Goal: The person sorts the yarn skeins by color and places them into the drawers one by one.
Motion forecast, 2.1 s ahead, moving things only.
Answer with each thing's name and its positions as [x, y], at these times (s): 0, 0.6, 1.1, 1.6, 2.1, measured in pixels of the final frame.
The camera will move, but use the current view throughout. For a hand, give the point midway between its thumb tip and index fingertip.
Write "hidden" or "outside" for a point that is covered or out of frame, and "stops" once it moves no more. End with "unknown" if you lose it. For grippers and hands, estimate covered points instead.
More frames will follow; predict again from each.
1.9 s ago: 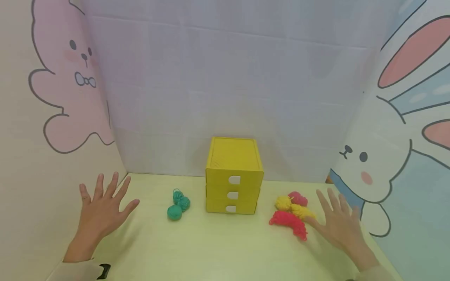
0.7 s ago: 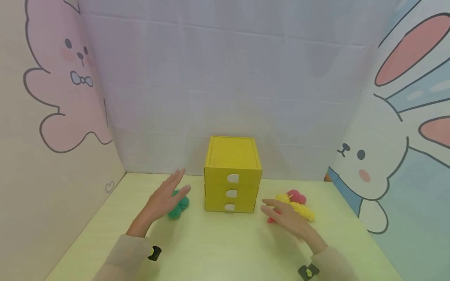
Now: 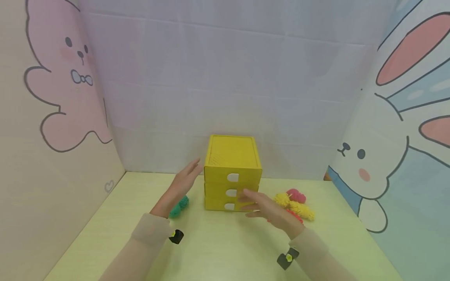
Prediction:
left hand: [200, 161] [206, 156] stops
right hand: [240, 194] [232, 185] [229, 182] [228, 181] [228, 179]

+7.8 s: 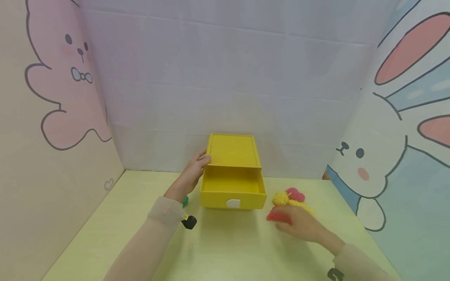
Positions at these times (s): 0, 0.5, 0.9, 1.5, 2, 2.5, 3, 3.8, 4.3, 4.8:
long red yarn skein: [283, 218] [283, 218] [286, 215] [285, 216] [289, 204] [288, 178] [270, 168] [237, 176] [223, 183] [219, 185]
right hand: [271, 220] [282, 216] [281, 215] [281, 216] [286, 205] [286, 181] [267, 171] [234, 178] [220, 184] [215, 184]

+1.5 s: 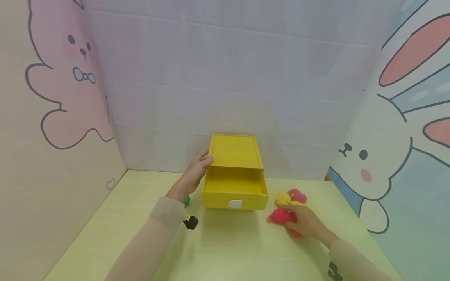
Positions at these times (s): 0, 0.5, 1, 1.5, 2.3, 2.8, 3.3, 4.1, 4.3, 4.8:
long red yarn skein: [286, 218] [290, 206] [289, 180] [271, 169] [237, 177] [223, 184] stops
right hand: [282, 217] [287, 206] [287, 182] [268, 172] [235, 178] [221, 184] [215, 184] [221, 183] [226, 181] [246, 171]

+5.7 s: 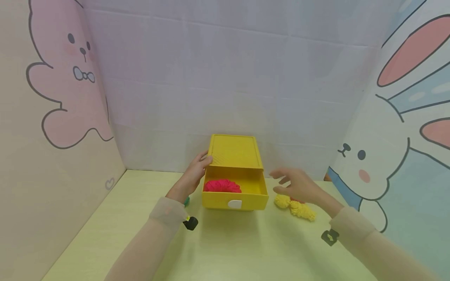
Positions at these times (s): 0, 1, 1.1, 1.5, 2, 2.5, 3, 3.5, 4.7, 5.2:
small pink yarn skein: [300, 201] [300, 201] [300, 201] [300, 201] [300, 201] [294, 192] [293, 191] [297, 181] [263, 170] [253, 176]
right hand: [271, 183] [289, 190] [289, 191] [292, 192] [293, 194] [292, 195] [293, 194] [295, 182] [259, 172] [246, 179]

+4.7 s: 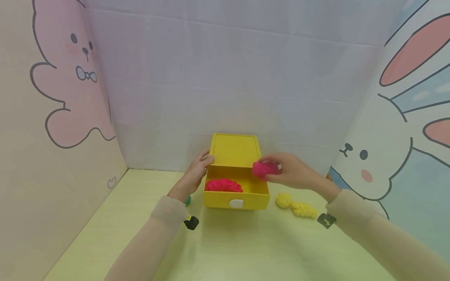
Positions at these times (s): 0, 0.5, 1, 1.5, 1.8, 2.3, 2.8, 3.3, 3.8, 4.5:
small pink yarn skein: [265, 169] [254, 175] [249, 183] [246, 185] [246, 186] [249, 184] stops
right hand: [260, 172] [248, 178] [244, 186] [241, 188] [240, 189] [241, 184] [259, 173] [269, 182] [265, 209] [252, 214]

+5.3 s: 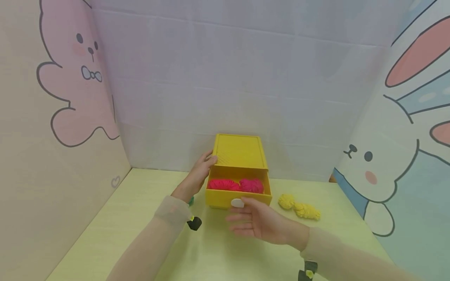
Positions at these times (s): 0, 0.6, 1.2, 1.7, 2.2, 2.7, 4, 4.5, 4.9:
top yellow drawer with white handle: [238, 193] [239, 183] [238, 177] stops
right hand: [233, 204] [235, 188] [235, 180] [235, 178] [235, 179] [244, 189] [234, 194] stops

